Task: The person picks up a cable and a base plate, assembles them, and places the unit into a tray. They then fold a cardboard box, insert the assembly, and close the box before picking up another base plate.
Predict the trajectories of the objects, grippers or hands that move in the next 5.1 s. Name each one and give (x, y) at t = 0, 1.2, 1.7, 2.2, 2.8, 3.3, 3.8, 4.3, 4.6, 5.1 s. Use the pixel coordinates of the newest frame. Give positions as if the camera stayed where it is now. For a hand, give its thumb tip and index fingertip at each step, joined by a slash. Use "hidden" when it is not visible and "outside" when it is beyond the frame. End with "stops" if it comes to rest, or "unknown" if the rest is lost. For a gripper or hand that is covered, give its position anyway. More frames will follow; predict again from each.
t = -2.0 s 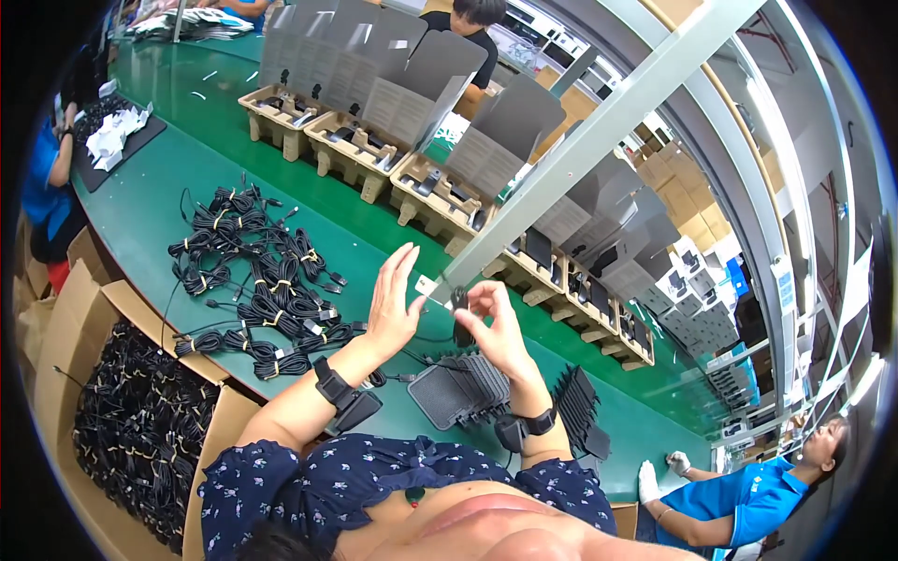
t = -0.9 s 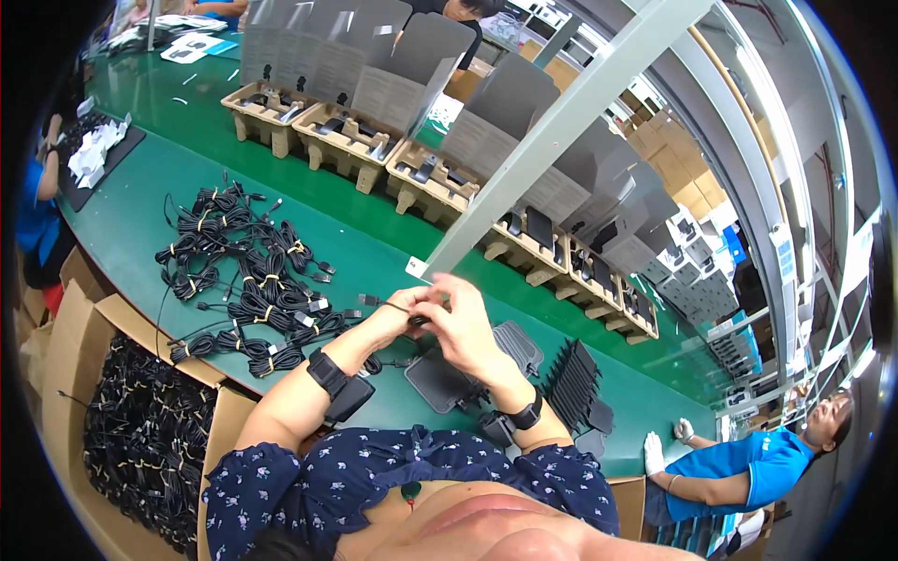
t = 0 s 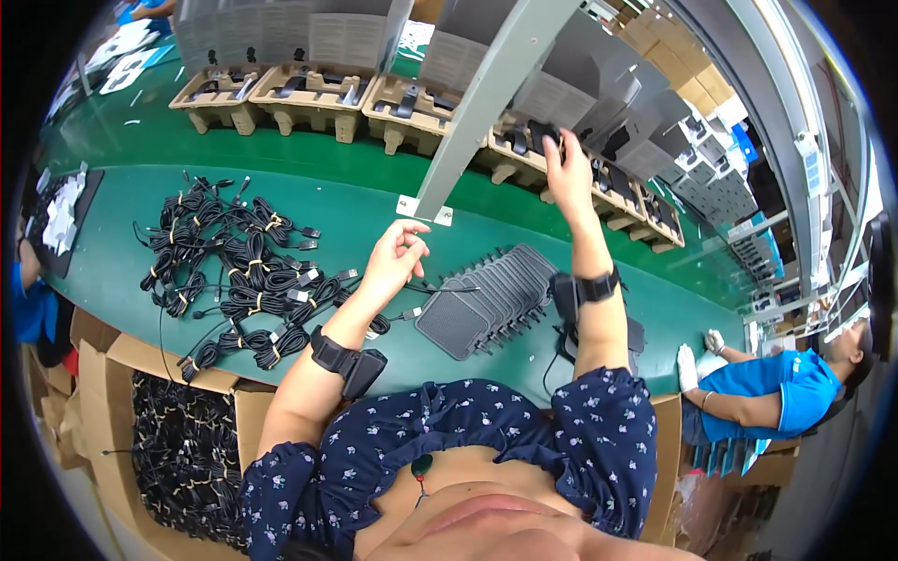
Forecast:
black base plate: (452, 323) (452, 323) (452, 323) (452, 323) (452, 323) (452, 323) (453, 286) (516, 115) (502, 123) (508, 127)
left hand: (427, 246)/(429, 232) (429, 264)/(432, 255) (435, 260)/(438, 250) (431, 270)/(430, 251) (412, 252)/(411, 232) (433, 294)/(433, 278) (419, 257)/(413, 255) (418, 275)/(412, 272) (426, 281)/(420, 277) (421, 274)/(415, 272)
right hand: (548, 140)/(561, 130) (506, 122)/(511, 122) (522, 121)/(527, 126) (518, 124)/(529, 128) (512, 181)/(515, 165) (446, 359)/(440, 298) (460, 292)/(456, 279) (525, 109)/(525, 108) (516, 116)/(519, 120) (507, 131)/(523, 123)

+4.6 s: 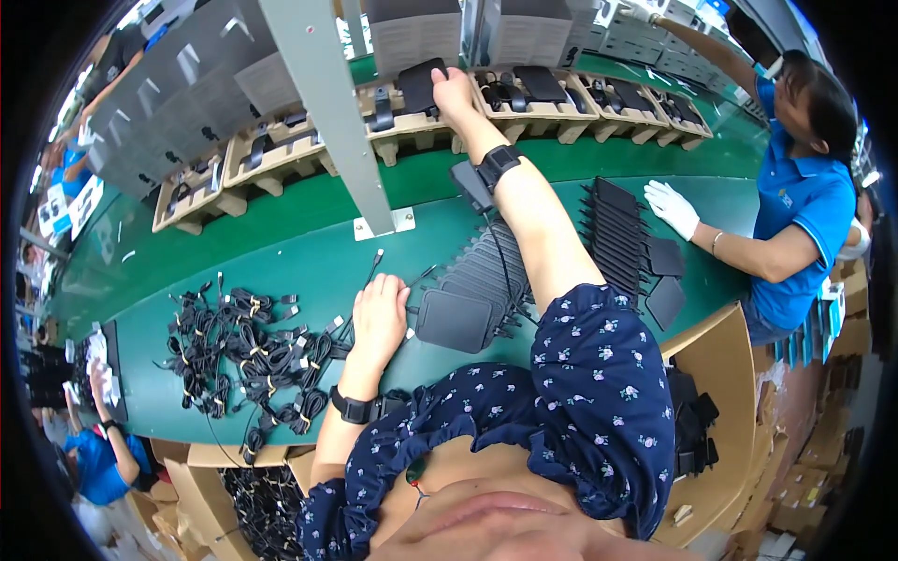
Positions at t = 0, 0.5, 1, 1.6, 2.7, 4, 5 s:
black base plate: (421, 84) (421, 90) (443, 112) stops
coiled black USB cable: hidden hidden (362, 344) (334, 318) (384, 202) (385, 279) (432, 78)
left hand: (408, 293)/(401, 292) (401, 288)/(395, 288) (299, 264)/(295, 256) (281, 272)/(284, 268) (353, 265)/(323, 250) (389, 270)/(400, 271) (383, 281)/(371, 261)
right hand: (433, 68)/(442, 69) (428, 91)/(440, 74) (386, 372)/(361, 333) (346, 348)/(337, 326) (372, 231)/(380, 204) (382, 288)/(379, 258) (424, 73)/(438, 74)

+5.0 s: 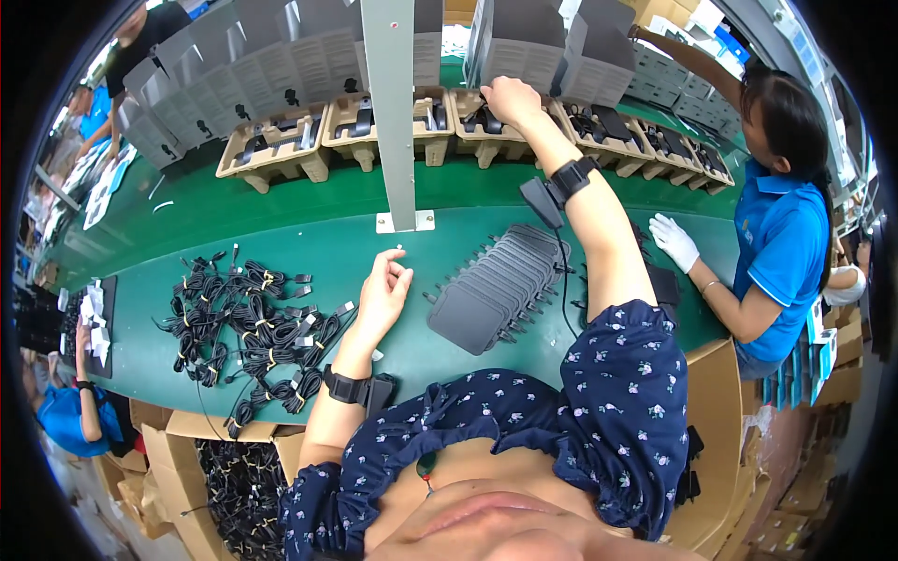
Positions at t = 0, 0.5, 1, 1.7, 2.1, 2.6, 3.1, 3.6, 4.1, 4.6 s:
left hand: (410, 276)/(401, 254) (412, 280)/(409, 262) (419, 285)/(417, 267) (428, 280)/(424, 273) (434, 277)/(430, 269) (434, 279)/(430, 269) (431, 280)/(428, 271) (426, 284)/(423, 276) (417, 276)/(416, 269) (437, 287)/(427, 283)
right hand: (482, 89)/(493, 93) (471, 83)/(472, 81) (493, 90)/(492, 87) (481, 101)/(491, 100) (493, 104)/(497, 103) (505, 110)/(507, 109) (513, 110)/(519, 106) (522, 108)/(524, 105) (507, 144)/(511, 126) (472, 349)/(451, 291)

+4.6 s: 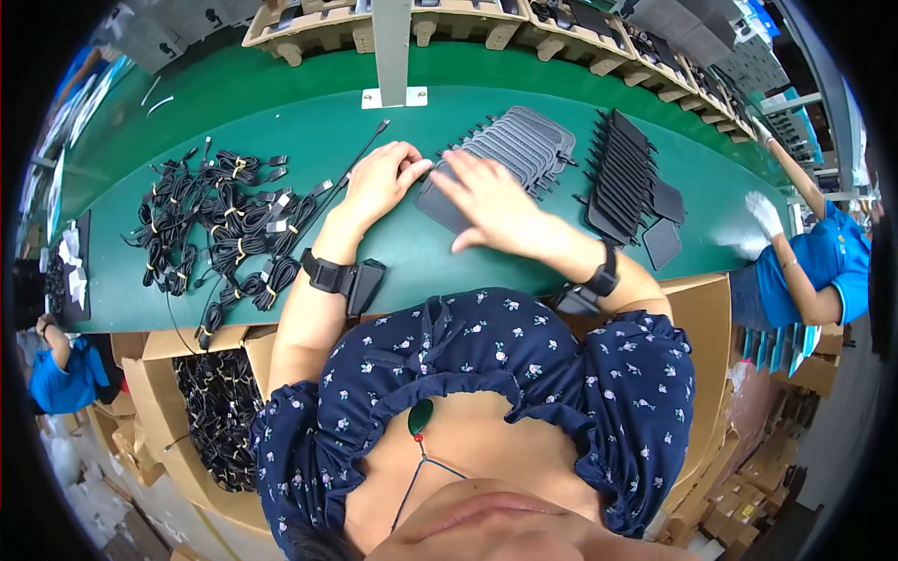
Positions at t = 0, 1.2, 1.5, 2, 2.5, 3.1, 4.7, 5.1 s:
black base plate: (442, 205) (442, 149) (419, 135) (468, 65) outside outside hidden hidden
black base plate: hidden (454, 172) (438, 158) (431, 147) stops
coiled black USB cable: hidden hidden hidden hidden hidden hidden (313, 98) (428, 52)
left hand: (427, 167)/(415, 163) (418, 157)/(407, 150) (414, 151)/(409, 142) (418, 150)/(408, 124) (412, 158)/(415, 148) (434, 154)/(432, 151) (439, 133)/(426, 120) (432, 138)/(425, 118)
right hand: (462, 236)/(442, 169) (453, 129)/(458, 120) (440, 134)/(440, 126) (494, 54)/(497, 44) outside (525, 21)/(537, 9) (322, 108)/(296, 84) (423, 62)/(421, 39)

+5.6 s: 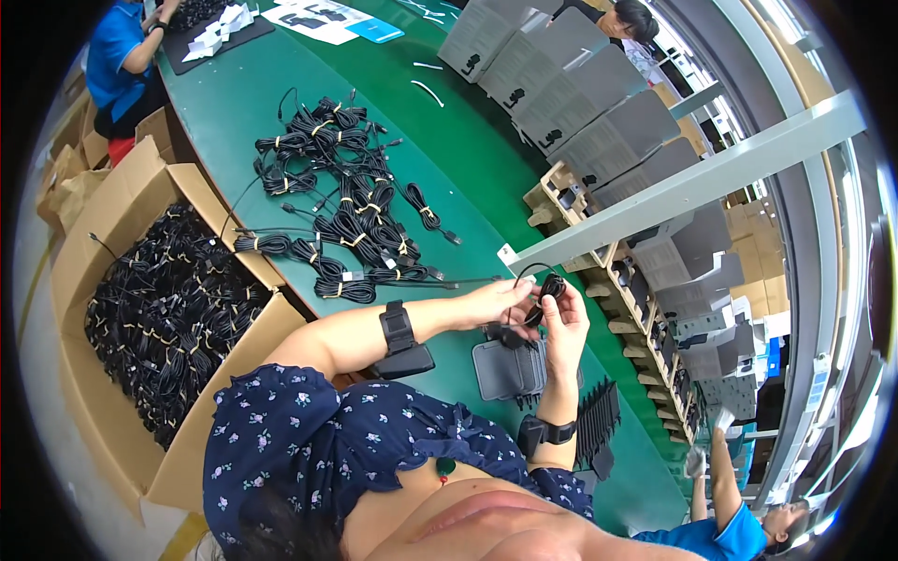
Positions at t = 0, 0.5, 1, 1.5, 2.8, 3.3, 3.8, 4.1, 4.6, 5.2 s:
black base plate: (508, 332) (508, 332) (508, 332) (508, 332) (508, 332) (513, 311) (517, 316) (584, 287) (624, 253) (623, 262)
coiled black USB cable: (544, 299) (502, 343) (575, 311) (631, 243) hidden hidden hidden hidden hidden hidden
left hand: (533, 286)/(545, 300) (529, 328)/(507, 352) (516, 309)/(507, 319) (503, 311)/(497, 318) (490, 292)/(491, 288) (497, 282)/(496, 276) (512, 291)/(515, 301) (506, 294)/(507, 293) (498, 305)/(500, 308) (505, 312)/(504, 313)
right hand: (547, 298)/(556, 280) (511, 343)/(521, 306) (581, 314)/(585, 298) (638, 250)/(639, 254) (621, 276)/(628, 273) (511, 301)/(525, 293) (524, 319)/(541, 304) (592, 289)/(593, 290) (635, 252)/(634, 256) (620, 262)/(625, 266)

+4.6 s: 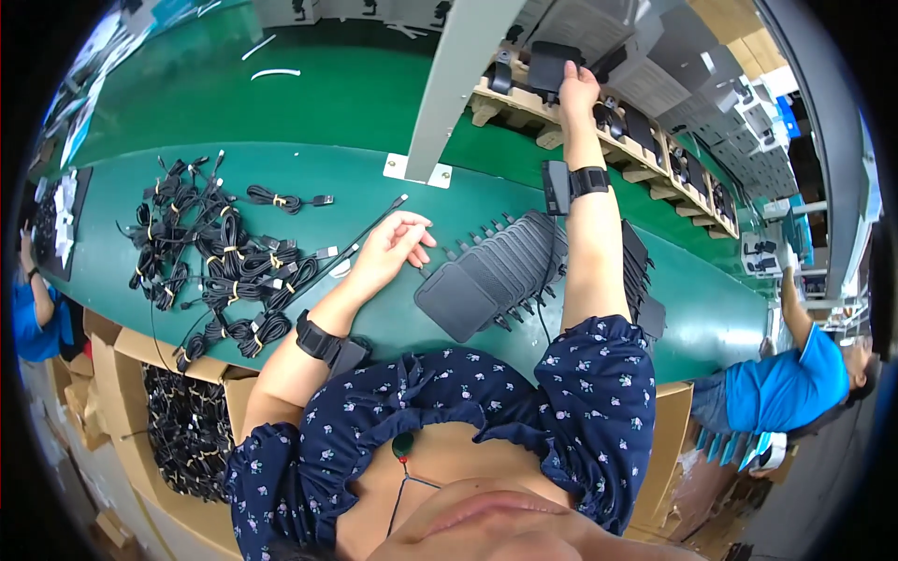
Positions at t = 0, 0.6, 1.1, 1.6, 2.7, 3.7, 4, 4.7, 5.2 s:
black base plate: (553, 67) (541, 84) hidden hidden hidden hidden hidden hidden hidden
coiled black USB cable: (275, 198) (275, 198) (282, 190) (383, 169) (441, 257) (548, 51) hidden hidden hidden
left hand: (419, 228)/(428, 226) (437, 225)/(439, 224) (453, 234)/(458, 218) (395, 202)/(384, 179) (446, 234)/(438, 251) (433, 248)/(437, 242) (445, 247)/(448, 242) unknown
right hand: (566, 60)/(569, 64) (537, 87)/(548, 87) (293, 202)/(291, 173) (418, 164)/(409, 145) (445, 263)/(440, 234) (553, 66)/(560, 69) (554, 58)/(556, 65) (541, 67)/(554, 73) (557, 79)/(564, 70)

